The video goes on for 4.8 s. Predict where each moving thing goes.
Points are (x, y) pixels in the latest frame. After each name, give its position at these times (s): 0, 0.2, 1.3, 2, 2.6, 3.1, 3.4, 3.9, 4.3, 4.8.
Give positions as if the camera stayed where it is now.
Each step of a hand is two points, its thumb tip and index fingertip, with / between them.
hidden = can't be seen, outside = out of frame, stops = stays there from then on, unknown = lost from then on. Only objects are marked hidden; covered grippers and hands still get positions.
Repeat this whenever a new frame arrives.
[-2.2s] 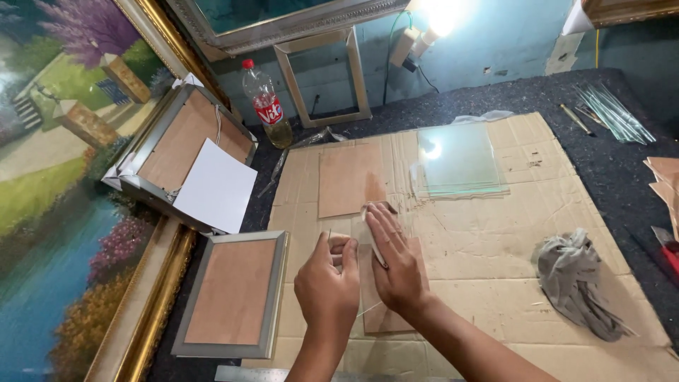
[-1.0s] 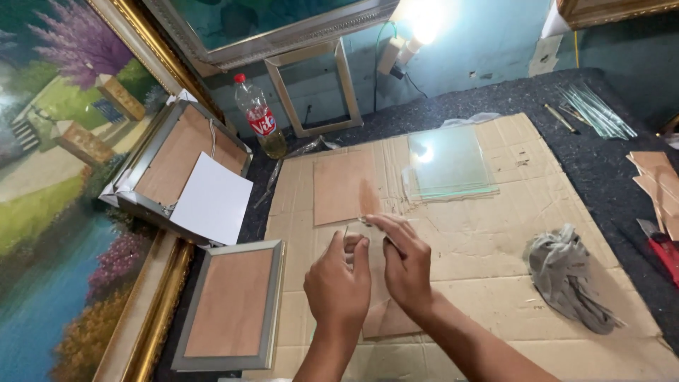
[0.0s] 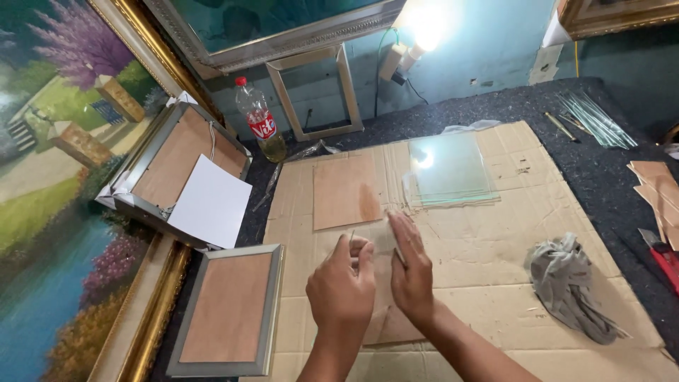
clear glass pane: (373, 276) (372, 276) (376, 273) (350, 273) (346, 270) (350, 269) (358, 269) (348, 267) (355, 271) (365, 266)
small white wiping cloth: (396, 240) (401, 234) (406, 236) (377, 238) (348, 234) (339, 234) (353, 232) (361, 241) (363, 241) (384, 232)
left hand: (367, 247)/(364, 250) (363, 246)/(360, 250) (368, 238)/(365, 244) (327, 245)/(330, 233) (314, 235)/(330, 227) (312, 236)/(337, 225) (320, 236)/(345, 228) (307, 236)/(331, 226) (346, 241)/(343, 239) (359, 238)/(355, 234)
right hand: (396, 248)/(393, 217) (401, 247)/(398, 212) (402, 236)/(387, 214) (381, 249)/(372, 217) (348, 252)/(339, 216) (345, 248)/(325, 219) (361, 245)/(346, 213) (361, 245)/(351, 210) (369, 249)/(357, 215) (388, 241)/(377, 209)

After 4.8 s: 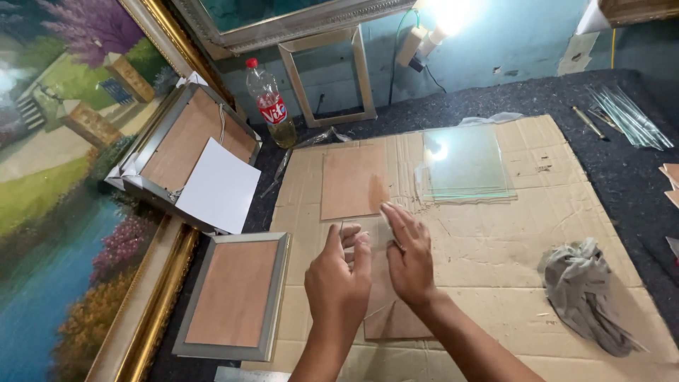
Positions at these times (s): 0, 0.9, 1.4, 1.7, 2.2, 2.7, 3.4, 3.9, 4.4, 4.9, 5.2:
clear glass pane: (369, 267) (361, 281) (351, 275) (353, 277) (347, 274) (361, 279) (357, 279) (358, 273) (357, 270) (360, 278) (353, 276)
small white wiping cloth: (390, 231) (376, 243) (371, 243) (385, 235) (369, 240) (403, 235) (368, 241) (353, 230) (346, 232) (372, 227) (353, 233)
left hand: (364, 239)/(360, 233) (359, 247)/(362, 239) (342, 242)/(346, 237) (341, 243)/(342, 238) (339, 246)/(336, 240) (352, 251)/(350, 244) (351, 244)/(351, 240) (353, 242)/(356, 238) (352, 244)/(353, 228) (364, 249)/(363, 251) (346, 244)/(350, 243)
right hand: (394, 241)/(384, 207) (379, 260)/(371, 213) (372, 255)/(358, 214) (389, 252)/(380, 208) (379, 258)/(364, 213) (408, 254)/(398, 210) (367, 251)/(362, 213) (359, 247)/(348, 213) (357, 248)/(338, 211) (387, 250)/(370, 207) (364, 250)/(350, 214)

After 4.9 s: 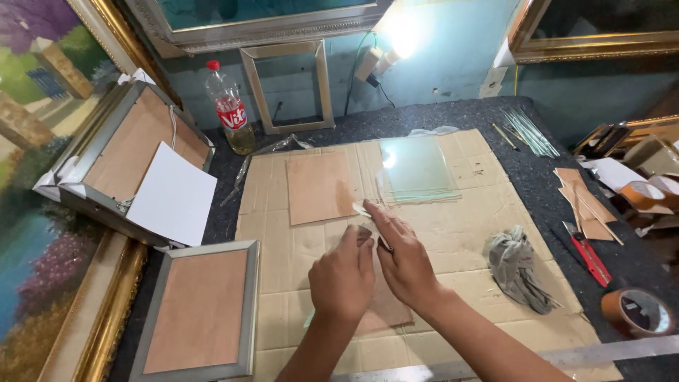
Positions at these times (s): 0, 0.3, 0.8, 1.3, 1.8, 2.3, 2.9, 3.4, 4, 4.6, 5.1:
clear glass pane: (363, 270) (355, 268) (350, 273) (350, 271) (348, 276) (357, 275) stops
small white wiping cloth: (371, 223) (354, 229) (349, 232) (368, 231) (367, 234) (400, 232) (372, 236) (351, 239) (356, 243) (382, 232) (386, 230)
left hand: (365, 243)/(363, 245) (348, 240)/(350, 239) (340, 240)/(339, 237) (339, 241)/(335, 238) (338, 245)/(334, 244) (339, 245)/(335, 243) (343, 242)/(340, 240) (347, 246)/(346, 241) stops
right hand: (384, 242)/(369, 204) (364, 244)/(350, 212) (359, 243)/(340, 218) (373, 237)/(352, 215) (369, 239)/(349, 221) (402, 241)/(385, 219) (373, 245)/(358, 215) (350, 240)/(334, 224) (356, 247)/(343, 227) (380, 249)/(377, 212) (386, 250)/(378, 210)

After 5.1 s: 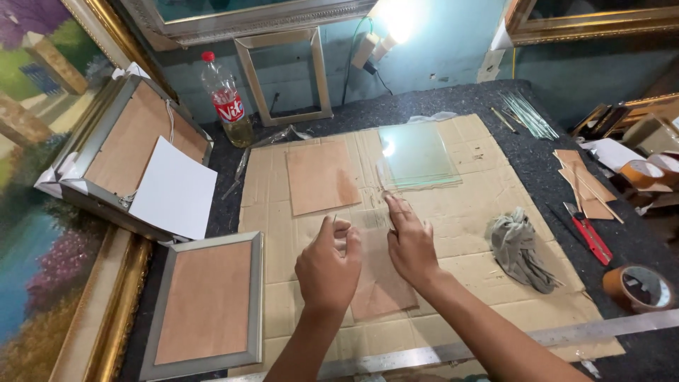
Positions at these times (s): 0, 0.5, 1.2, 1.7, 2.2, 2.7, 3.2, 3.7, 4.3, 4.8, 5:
small white wiping cloth: (390, 216) (382, 217) (367, 224) (391, 218) (392, 217) (375, 220) (372, 215) (366, 215) (367, 219) (373, 215) (387, 215)
left hand: (353, 235)/(348, 231) (353, 230)/(347, 230) (350, 227)/(343, 229) (350, 227)/(344, 227) (359, 231)/(354, 231) (358, 224)/(352, 224) (355, 227)/(349, 224) (356, 231)/(354, 225) (360, 231)/(356, 231) (370, 221)/(366, 213) (373, 222)/(366, 212)
right hand: (391, 237)/(382, 197) (386, 231)/(367, 204) (376, 248)/(363, 201) (396, 240)/(390, 198) (400, 230)/(390, 197) (376, 228)/(365, 202) (372, 229)/(359, 203) (368, 228)/(355, 204) (371, 228)/(363, 199) (372, 232)/(368, 199) (382, 223)/(383, 191)

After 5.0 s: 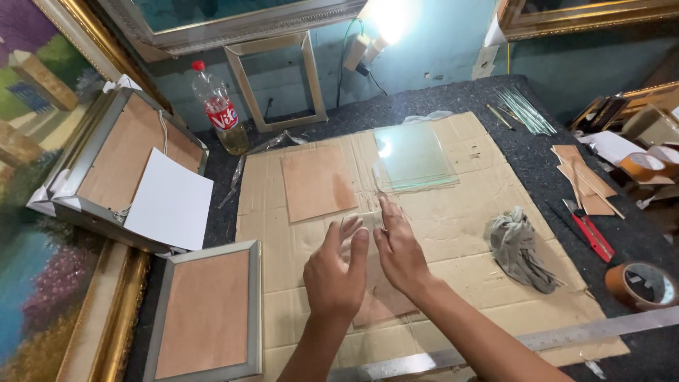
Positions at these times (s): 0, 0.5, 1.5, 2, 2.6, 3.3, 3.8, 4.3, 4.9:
small white wiping cloth: (381, 221) (380, 222) (376, 227) (380, 224) (371, 224) (371, 228) (363, 225) (377, 221) (373, 222)
left hand: (364, 231)/(358, 220) (360, 234)/(353, 223) (348, 243)/(346, 236) (351, 239)/(348, 233) (348, 231)/(346, 226) (350, 229)/(349, 223) (354, 230)/(355, 225) (354, 225)/(353, 222) (357, 234)/(356, 229)
right hand: (376, 229)/(377, 196) (381, 233)/(375, 199) (377, 239)/(361, 207) (382, 238)/(367, 202) (375, 239)/(360, 202) (378, 240)/(360, 202) (375, 239)/(354, 201) (383, 235)/(367, 202) (380, 234)/(356, 203)

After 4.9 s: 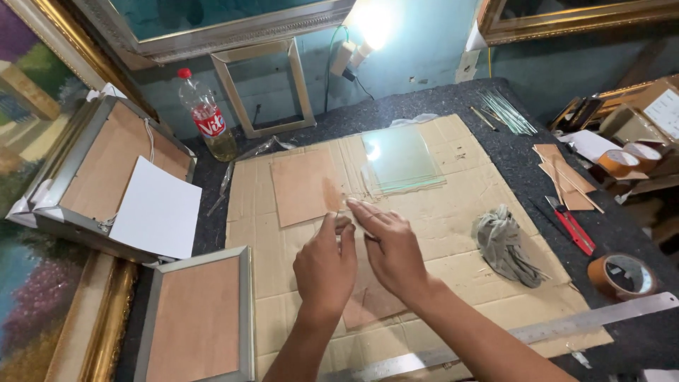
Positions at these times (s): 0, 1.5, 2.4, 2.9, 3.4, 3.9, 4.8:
clear glass pane: (359, 260) (361, 258) (359, 268) (368, 262) (409, 239) (401, 239) (356, 256)
small white wiping cloth: (362, 222) (393, 221) (377, 231) (382, 223) (407, 207) (403, 200) (368, 210)
left hand: (347, 234)/(346, 229) (345, 228)/(343, 225) (357, 234)/(355, 234) (362, 228)/(355, 232) (388, 208)/(385, 224) (377, 208)/(377, 206) (348, 216)/(359, 218)
right hand: (369, 234)/(345, 203) (400, 230)/(382, 204) (381, 234)/(367, 205) (392, 235)/(373, 202) (416, 225)/(399, 196) (412, 216)/(398, 193) (380, 228)/(361, 201)

